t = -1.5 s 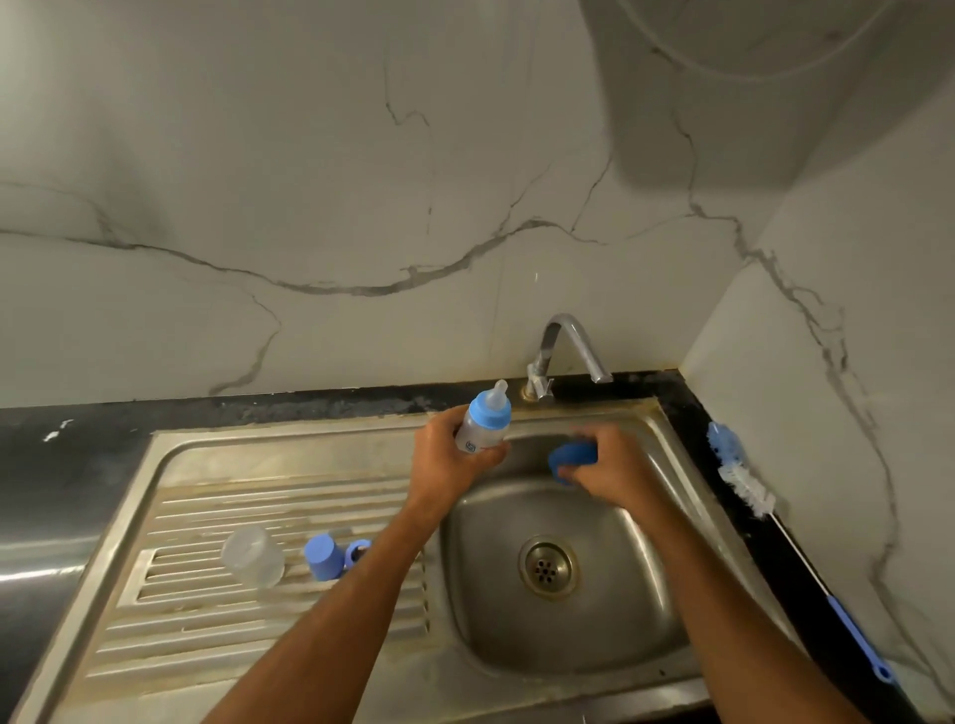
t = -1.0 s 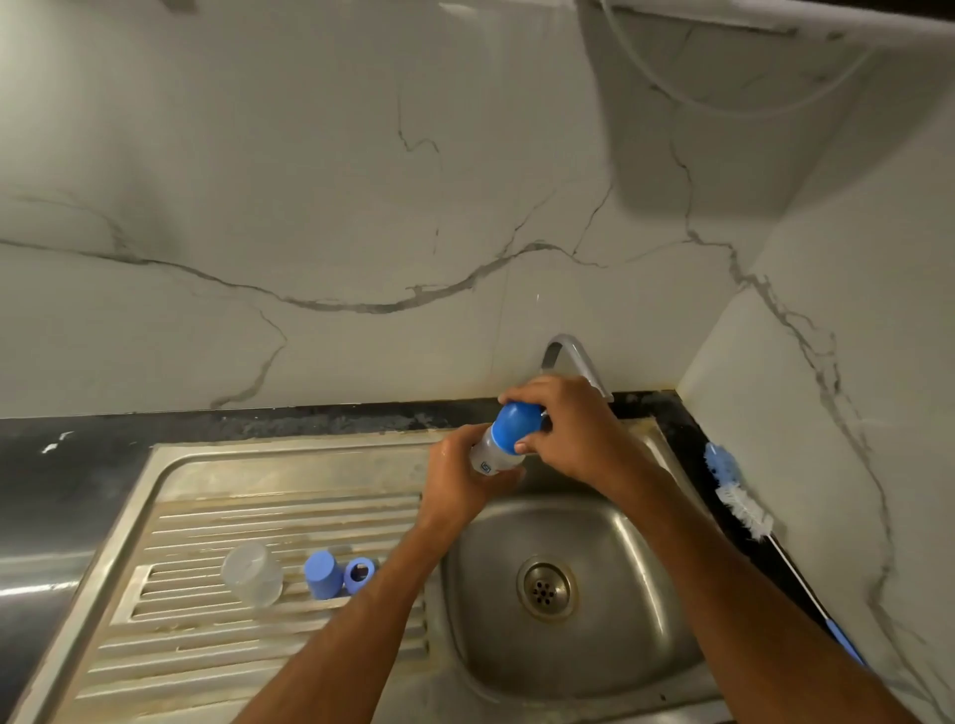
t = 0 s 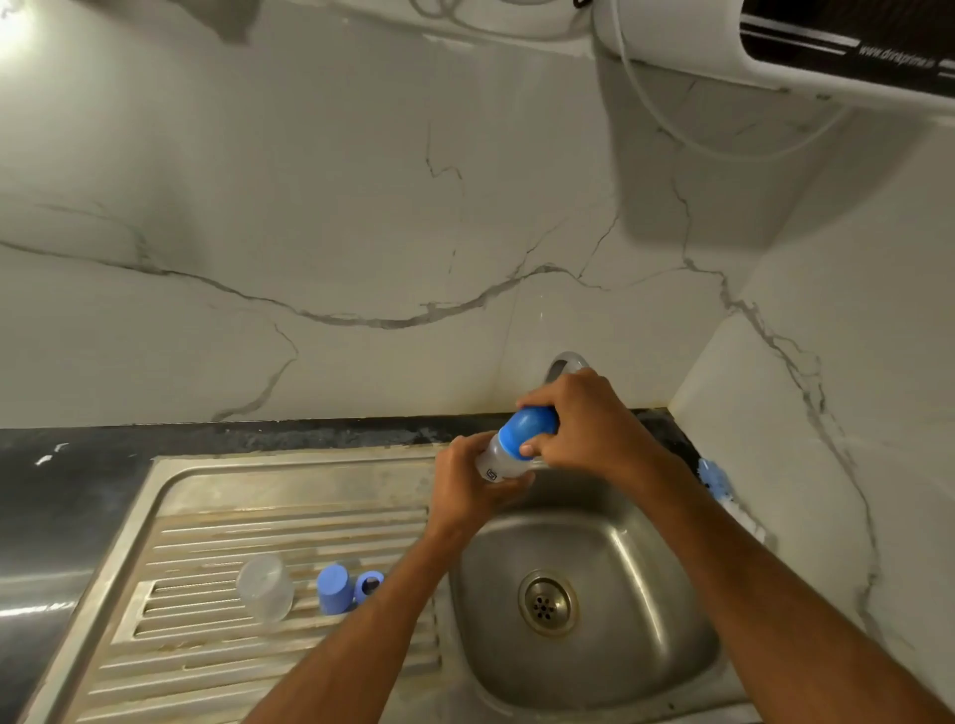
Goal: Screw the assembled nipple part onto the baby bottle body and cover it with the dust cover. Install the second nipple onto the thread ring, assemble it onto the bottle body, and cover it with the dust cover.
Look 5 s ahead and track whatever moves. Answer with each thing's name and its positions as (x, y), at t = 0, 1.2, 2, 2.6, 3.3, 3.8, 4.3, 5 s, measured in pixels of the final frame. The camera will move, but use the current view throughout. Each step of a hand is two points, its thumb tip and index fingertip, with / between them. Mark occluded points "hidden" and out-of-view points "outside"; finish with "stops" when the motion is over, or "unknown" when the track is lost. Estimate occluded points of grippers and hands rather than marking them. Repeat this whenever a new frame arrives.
printed baby bottle with blue ring and nipple: (503, 457) (471, 453) (326, 431) (311, 465) (315, 473) stops
bright blue domed dust cover: (533, 427) (495, 420) (343, 406) (313, 445) stops
lavender-blue thread ring: (370, 587) (370, 587) (370, 587) (370, 587) (370, 587) (370, 587) (386, 581) (408, 573)
clear silicone nipple: hidden hidden (416, 577) (416, 577) (416, 577) (416, 577) (423, 574) (434, 569)
left hand: (537, 475)/(510, 438) (504, 469)/(483, 433) (350, 458)/(335, 412) (312, 475)/(304, 446) (295, 484)/(283, 454) (346, 509)/(338, 475) (386, 574)/(383, 551) (407, 564)/(401, 565)
right hand: (518, 442)/(515, 406) (480, 416)/(507, 422) (324, 447)/(339, 421) (301, 480)/(320, 449) (326, 483)/(351, 443) (377, 527)/(392, 500) (412, 582)/(416, 541) (433, 565)/(432, 566)

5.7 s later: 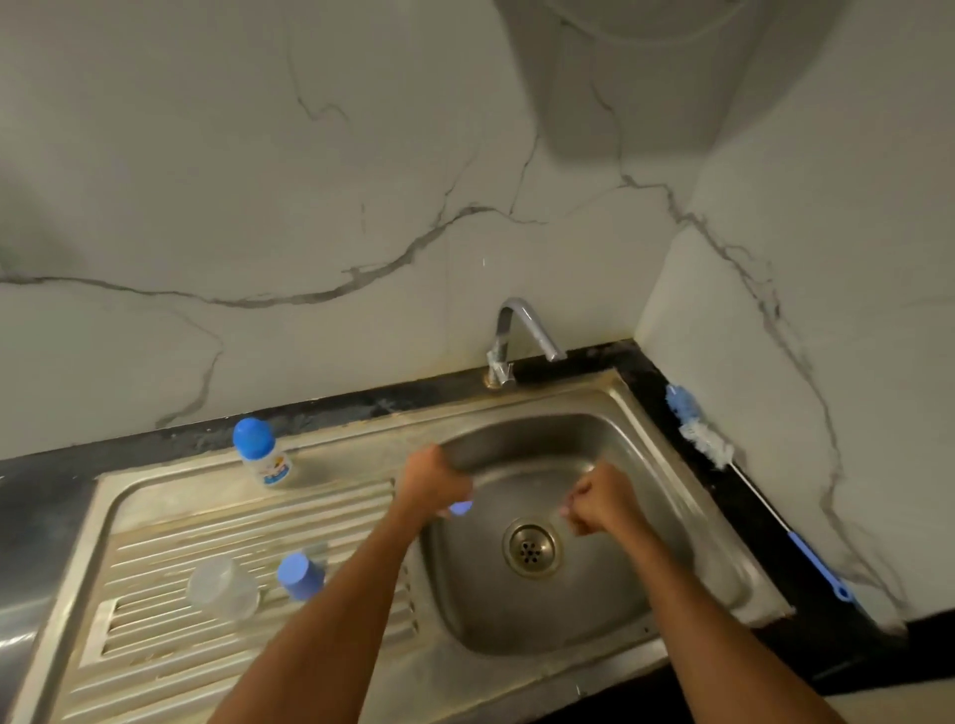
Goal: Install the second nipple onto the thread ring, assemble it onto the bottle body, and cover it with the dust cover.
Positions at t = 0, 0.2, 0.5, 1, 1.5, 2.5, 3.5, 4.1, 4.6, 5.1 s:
lavender-blue thread ring: (460, 506) (483, 471) (500, 431) (508, 432) (507, 442) (513, 452) (513, 446) (502, 455) (494, 453) (503, 438)
clear silicone nipple: (566, 512) (563, 490) (564, 452) (521, 443) (520, 445) (512, 451) (511, 446) (500, 455) (494, 453) (501, 439)
left hand: (460, 504)/(456, 496) (486, 463)/(483, 465) (493, 430)/(500, 419) (498, 429)/(506, 422) (495, 440)/(508, 431) (503, 443)/(514, 446) (499, 439)/(506, 441) (485, 441)/(499, 450) (477, 438)/(485, 445) (489, 445)/(507, 443)
right hand: (566, 511)/(571, 509) (563, 487)/(568, 483) (559, 449)/(557, 433) (509, 456)/(512, 430) (516, 449)/(520, 434) (511, 449)/(509, 421) (518, 442)/(516, 421) (509, 446)/(502, 424) (500, 444)/(495, 430) (510, 444)/(505, 415)

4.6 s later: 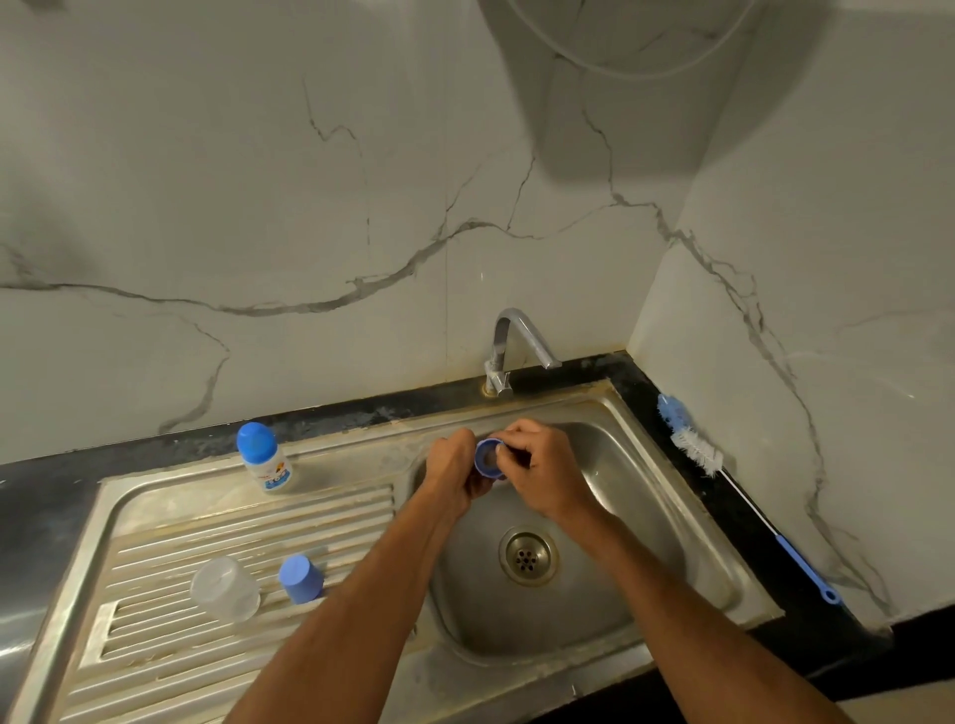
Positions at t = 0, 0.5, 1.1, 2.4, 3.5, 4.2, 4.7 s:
lavender-blue thread ring: (491, 458) (500, 443) (505, 452) (509, 449) (463, 420) (307, 492) (270, 511)
clear silicone nipple: (491, 458) (498, 445) (505, 454) (520, 447) (475, 404) (323, 475) (285, 493)
left hand: (475, 443)/(482, 451) (486, 450)/(504, 448) (495, 449)/(513, 446) (499, 458)/(508, 456) (436, 426)/(428, 434) (276, 526)/(254, 510) (240, 602)/(224, 572)
right hand: (497, 449)/(492, 435) (507, 448)/(502, 421) (505, 456)/(508, 433) (511, 447)/(504, 422) (462, 429)/(466, 405) (308, 507)/(311, 469) (268, 524)/(272, 488)

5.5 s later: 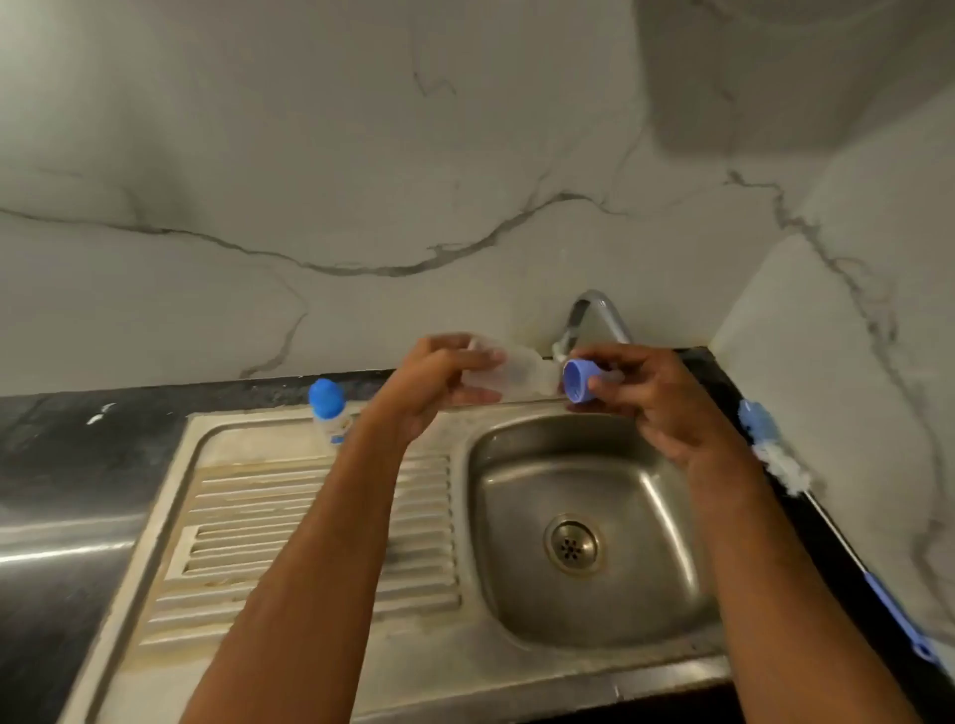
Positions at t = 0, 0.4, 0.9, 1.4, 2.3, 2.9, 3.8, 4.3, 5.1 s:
plain translucent bottle body: (507, 370) (584, 457) (575, 436) (579, 442) (582, 430) (583, 439) (557, 444) (435, 435) (281, 482)
lavender-blue thread ring: (582, 381) (653, 501) (651, 442) (620, 426) (600, 406) (602, 410) (574, 416) (445, 412) (287, 459)
clear silicone nipple: (606, 379) (640, 412) (676, 447) (647, 423) (627, 391) (619, 404) (505, 400) (448, 399) (288, 447)
left hand: (500, 373)/(496, 364) (588, 447)/(565, 435) (556, 438)/(559, 427) (558, 459)/(567, 430) (596, 460)/(586, 420) (597, 467)/(587, 429) (568, 474)/(555, 425) (460, 450)/(445, 406) (318, 490)/(292, 456)
right hand: (588, 388)/(577, 362) (645, 501)/(642, 491) (647, 457)/(655, 427) (621, 446)/(622, 400) (588, 418)/(614, 351) (588, 420)/(596, 392) (554, 417)/(579, 416) (440, 382)/(478, 371) (362, 538)/(359, 541)

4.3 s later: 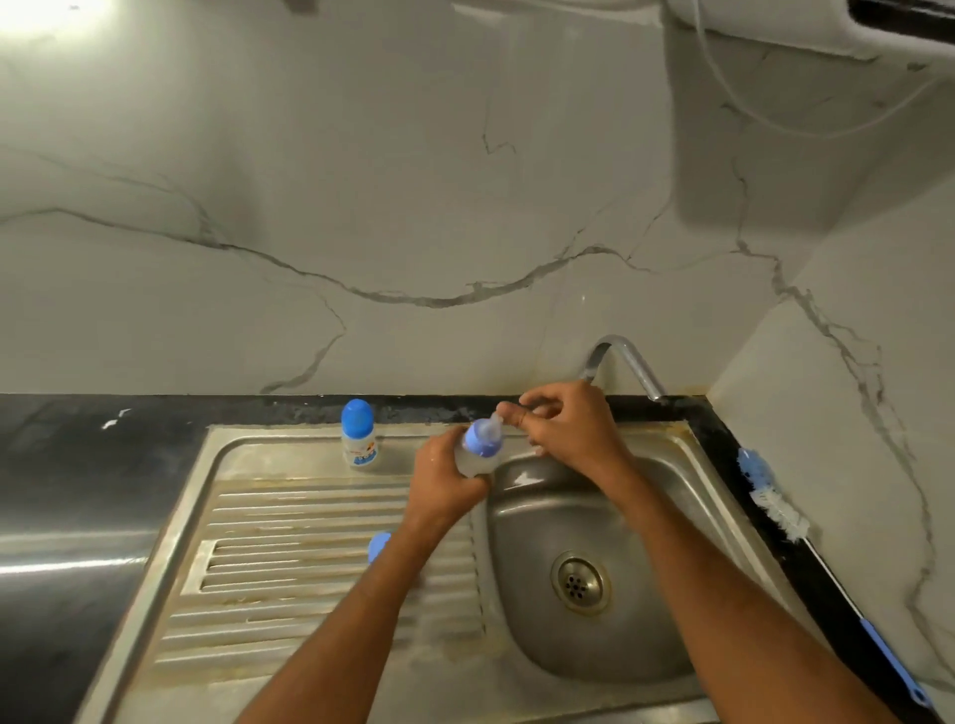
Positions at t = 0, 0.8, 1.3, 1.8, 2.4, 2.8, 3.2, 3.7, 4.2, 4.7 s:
plain translucent bottle body: (475, 460) (318, 499) (407, 477) (483, 476) (528, 484) (548, 493) (561, 499) (552, 486) (545, 475) (514, 457)
lavender-blue thread ring: (482, 439) (320, 477) (411, 455) (486, 456) (534, 465) (558, 479) (570, 481) (563, 471) (554, 459) (525, 444)
clear silicone nipple: (491, 425) (322, 465) (411, 441) (489, 443) (539, 450) hidden hidden hidden hidden hidden
lavender-blue flat-topped dust cover: (379, 546) (381, 555) (531, 403) (615, 526) (610, 458) (578, 460) (587, 461) (579, 454) (568, 438) (537, 424)
left hand: (496, 476)/(481, 433) (350, 510)/(324, 474) (436, 489)/(415, 450) (508, 490)/(487, 447) (553, 499)/(533, 457) (573, 506)/(557, 466) (592, 511)/(583, 475) (584, 501)/(566, 464) (577, 488)/(554, 459) (545, 473)/(528, 444)
right hand: (496, 408)/(521, 401) (389, 561)/(388, 564) (539, 402)/(544, 388) (612, 516)/(629, 508) (613, 460)/(623, 435) (584, 469)/(583, 422) (581, 464)/(599, 456) (577, 469)/(577, 442) (560, 457)/(564, 406) (519, 454)/(542, 397)

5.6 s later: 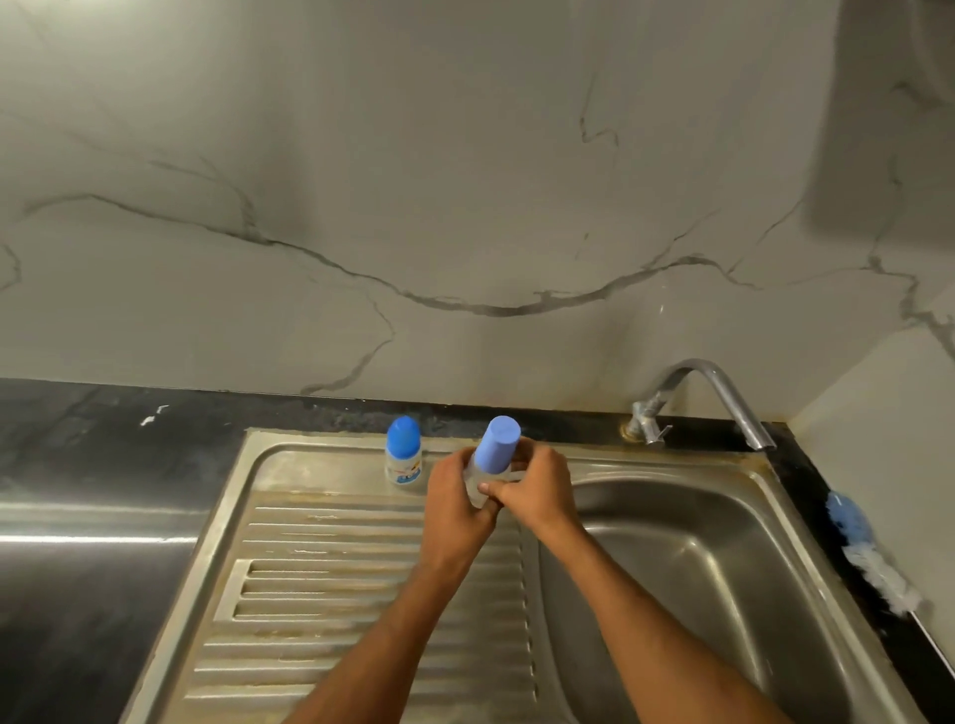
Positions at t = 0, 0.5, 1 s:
plain translucent bottle body: (483, 482) (467, 467) (465, 467)
lavender-blue thread ring: (489, 463) (469, 454) (470, 450)
lavender-blue flat-topped dust cover: (498, 443) (474, 439) (475, 434)
left hand: (503, 493)/(483, 454) (465, 477)/(460, 453) (467, 477)/(460, 453)
right hand: (476, 487)/(497, 446) (460, 472)/(478, 441) (462, 471)/(481, 436)

